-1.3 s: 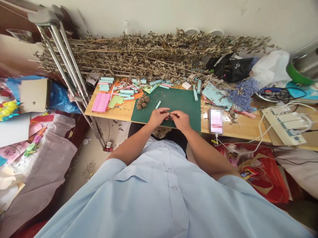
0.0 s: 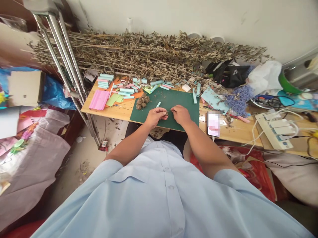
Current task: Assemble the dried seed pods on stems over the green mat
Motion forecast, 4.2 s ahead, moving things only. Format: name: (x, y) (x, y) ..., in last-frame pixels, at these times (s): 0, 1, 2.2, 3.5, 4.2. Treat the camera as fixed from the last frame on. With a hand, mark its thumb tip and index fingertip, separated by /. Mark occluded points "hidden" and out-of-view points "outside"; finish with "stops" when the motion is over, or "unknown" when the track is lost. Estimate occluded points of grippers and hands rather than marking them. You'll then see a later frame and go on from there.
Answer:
left hand: (168, 112)/(165, 111) (170, 114)/(167, 112) (169, 114)/(167, 111) (170, 118)/(169, 116) (170, 116)/(168, 115)
right hand: (173, 111)/(170, 111) (169, 114)/(167, 115) (181, 110)/(178, 108) (171, 117)/(169, 119) (174, 112)/(174, 114)

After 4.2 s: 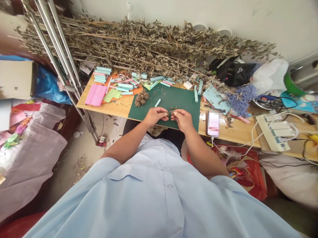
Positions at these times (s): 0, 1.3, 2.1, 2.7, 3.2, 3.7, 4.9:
right hand: (174, 111)/(174, 112) (170, 115)/(167, 111) (168, 116)/(168, 115) (169, 116)/(168, 116) (185, 110)/(185, 111) (187, 111)/(182, 111) (170, 115)/(169, 115)

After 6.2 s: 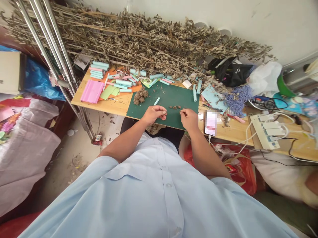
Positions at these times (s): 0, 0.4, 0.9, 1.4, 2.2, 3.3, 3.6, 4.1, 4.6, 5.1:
light blue paper tube: (157, 101) (157, 101) (157, 101) (157, 101) (158, 100) (160, 113) stops
left hand: (168, 112)/(165, 112) (168, 113)/(166, 112) (168, 112)/(167, 111) (169, 113)/(167, 111) (158, 103)/(157, 100) (161, 115)/(161, 114) (161, 115)/(161, 115) (163, 114)/(164, 116) stops
right hand: (180, 112)/(179, 113) (182, 113)/(178, 110) (170, 116)/(170, 113) (167, 114)/(166, 113) (171, 115)/(171, 115) (168, 113)/(168, 113) (165, 112)/(163, 114) (164, 113)/(162, 115) (165, 113)/(163, 114) (166, 113)/(164, 114)

